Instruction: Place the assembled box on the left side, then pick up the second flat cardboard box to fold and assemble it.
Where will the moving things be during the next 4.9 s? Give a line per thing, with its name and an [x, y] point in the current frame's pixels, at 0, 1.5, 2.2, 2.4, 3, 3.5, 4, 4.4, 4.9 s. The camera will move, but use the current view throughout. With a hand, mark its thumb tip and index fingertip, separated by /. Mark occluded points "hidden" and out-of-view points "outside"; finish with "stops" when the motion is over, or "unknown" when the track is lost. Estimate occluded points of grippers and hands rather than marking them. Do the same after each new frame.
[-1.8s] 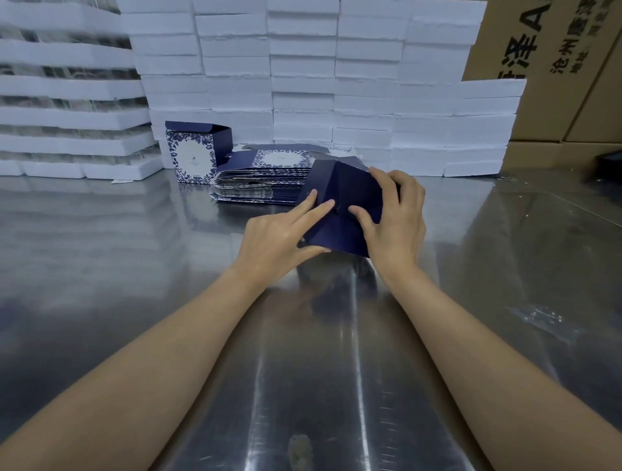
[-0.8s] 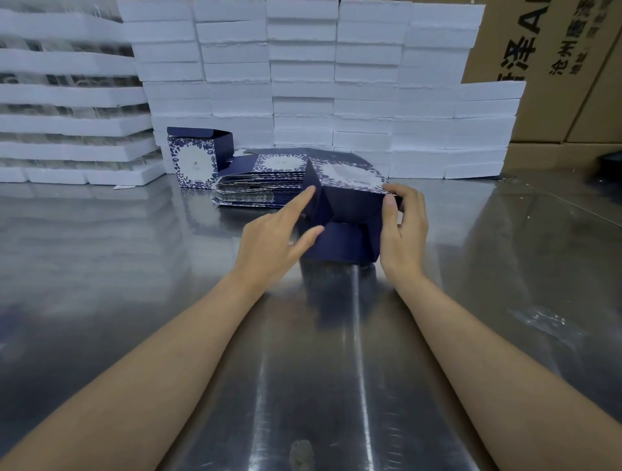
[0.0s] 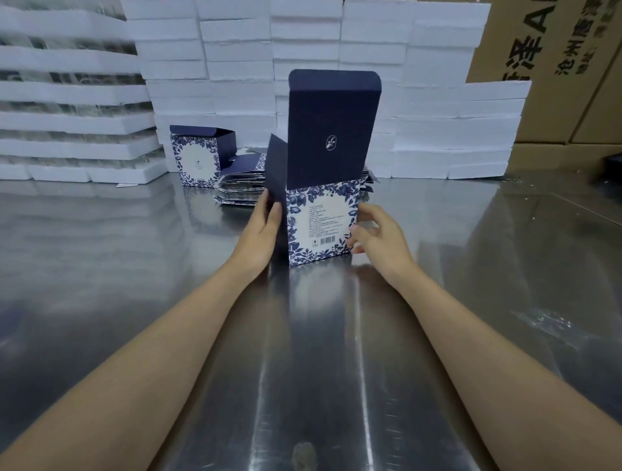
navy floral cardboard box: [316, 216] [325, 203] [389, 223] [392, 226] [334, 210] [335, 208] [335, 237] [326, 230] [320, 219]
left hand: [278, 205]/[270, 188] [303, 220]/[281, 185] [330, 244]/[340, 186] [335, 248]/[348, 188] [289, 231]/[303, 202] [302, 215]/[299, 190] [279, 202]/[275, 192] [290, 195]/[306, 190] [285, 215]/[266, 196]
right hand: [357, 228]/[350, 207] [378, 198]/[376, 195] [357, 213]/[349, 215] [356, 220]/[349, 210] [375, 204]/[358, 179] [382, 196]/[390, 141] [395, 165]/[402, 207] [351, 185]/[381, 171] [347, 208]/[376, 187]

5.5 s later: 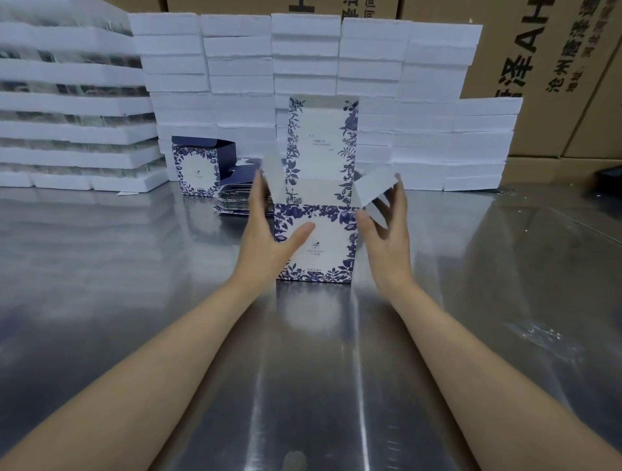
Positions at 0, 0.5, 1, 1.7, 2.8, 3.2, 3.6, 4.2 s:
navy floral cardboard box: [317, 238] [322, 248] [317, 249] [314, 248] [320, 252] [316, 253] [322, 249] [328, 246]
left hand: [312, 222]/[265, 171] [282, 201]/[292, 215] [282, 208]/[273, 179] [270, 196]/[287, 189] [312, 187]/[314, 182] [316, 191]/[319, 179] [296, 171]/[292, 148] [297, 189]/[309, 172]
right hand: [358, 210]/[387, 178] [371, 204]/[352, 219] [354, 205]/[355, 181] [355, 193]/[335, 192] [337, 186]/[341, 185] [328, 193]/[331, 191] [361, 177]/[363, 182] [365, 193]/[368, 185]

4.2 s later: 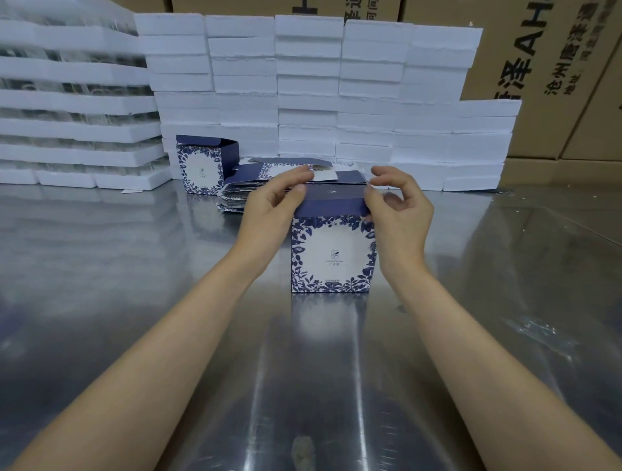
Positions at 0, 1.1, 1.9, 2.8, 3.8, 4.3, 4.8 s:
navy floral cardboard box: [332, 243] [323, 234] [314, 236] [321, 223] [318, 246] [292, 230] [159, 207]
left hand: [303, 188]/[314, 171] [310, 220]/[301, 198] [321, 213]/[306, 215] [299, 243]/[294, 217] [306, 213]/[306, 204] [278, 202]/[267, 189] [195, 196]/[133, 180]
right hand: [369, 192]/[372, 184] [339, 220]/[356, 200] [327, 211]/[329, 211] [351, 242]/[370, 196] [349, 204]/[328, 201] [312, 230]/[318, 192] [304, 237]/[294, 202]

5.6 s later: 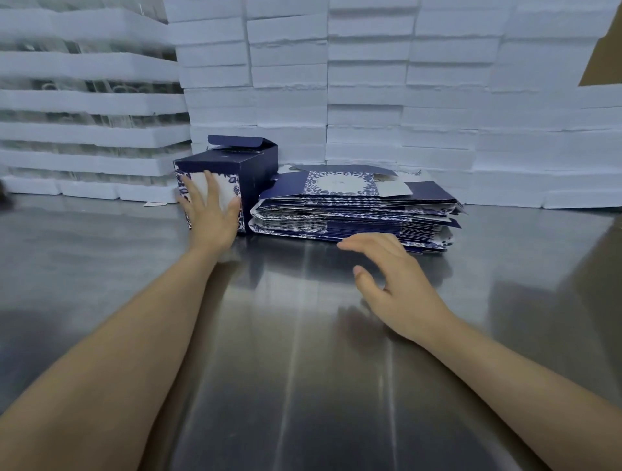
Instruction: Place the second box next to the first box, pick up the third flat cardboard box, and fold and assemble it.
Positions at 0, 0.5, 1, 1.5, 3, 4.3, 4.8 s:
navy floral cardboard box: [345, 184] [345, 184] [346, 178] [350, 182] [338, 163] [420, 192] [541, 200]
left hand: [237, 196]/[209, 170] [367, 280]/[356, 256] [387, 291]/[375, 288] [387, 304]/[378, 301] [395, 293]/[382, 284] [229, 257]/[210, 236] [395, 282]/[418, 250]
right hand: [357, 267]/[338, 246] [368, 240]/[371, 201] [370, 219]/[370, 185] [387, 244]/[373, 196] [366, 221]/[351, 198] [546, 261]/[576, 213] [608, 215]/outside

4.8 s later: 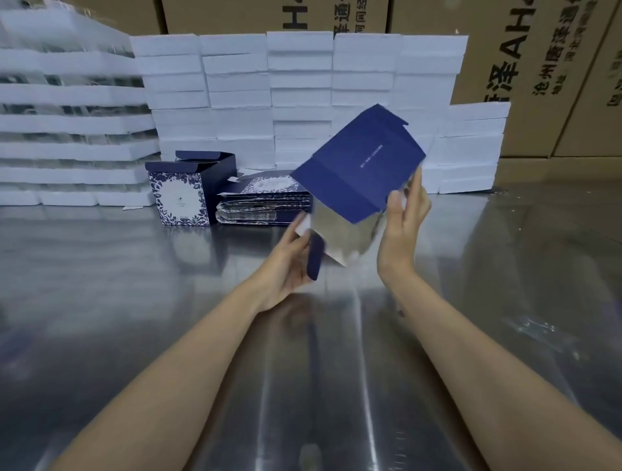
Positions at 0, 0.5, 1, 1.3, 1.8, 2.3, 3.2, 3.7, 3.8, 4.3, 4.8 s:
navy floral cardboard box: [358, 185] [321, 255] [302, 282] [306, 278] [310, 265] [311, 244] [334, 210] [306, 228] [305, 229] [322, 224] [317, 227]
left hand: [309, 239]/[320, 218] [250, 248]/[259, 256] [301, 306]/[323, 284] [314, 270]/[304, 251] [262, 243]/[263, 252] [251, 202]/[297, 243] [292, 241]/[277, 173] [284, 252]/[278, 219] [289, 258]/[284, 222] [288, 224]/[292, 227] [305, 235]/[262, 202]
right hand: [395, 190]/[414, 166] [320, 269]/[311, 264] [319, 277]/[301, 267] [313, 269]/[308, 251] [360, 234]/[368, 221] [360, 209]/[328, 232] [357, 245]/[353, 224] [339, 227]/[341, 205] [319, 245]/[339, 200] [366, 215]/[360, 223] [372, 217]/[374, 195]

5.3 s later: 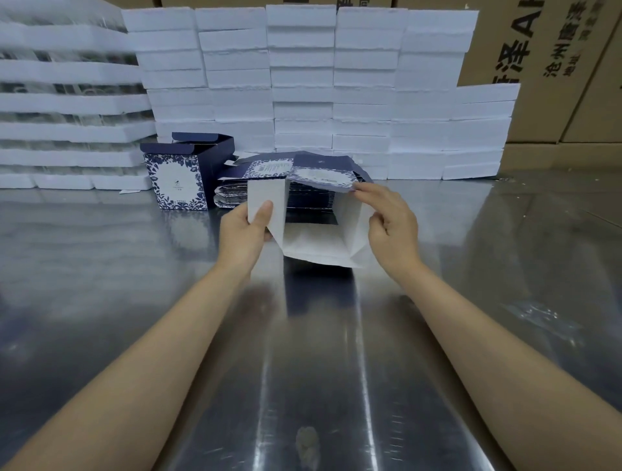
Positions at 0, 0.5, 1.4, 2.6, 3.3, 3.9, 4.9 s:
navy floral cardboard box: [313, 212] [312, 212] [337, 222] [304, 199] [310, 199] [301, 194] [330, 202]
left hand: [266, 203]/[274, 203] [261, 202]/[265, 202] [285, 208]/[301, 208] [244, 192]/[256, 196] [254, 186]/[273, 191] [286, 208]/[257, 167] [310, 245]/[308, 191]
right hand: [382, 222]/[350, 194] [383, 202]/[346, 164] [379, 195]/[372, 179] [383, 210]/[354, 198] [347, 202]/[359, 179] [337, 211]/[344, 164] [366, 193]/[358, 176]

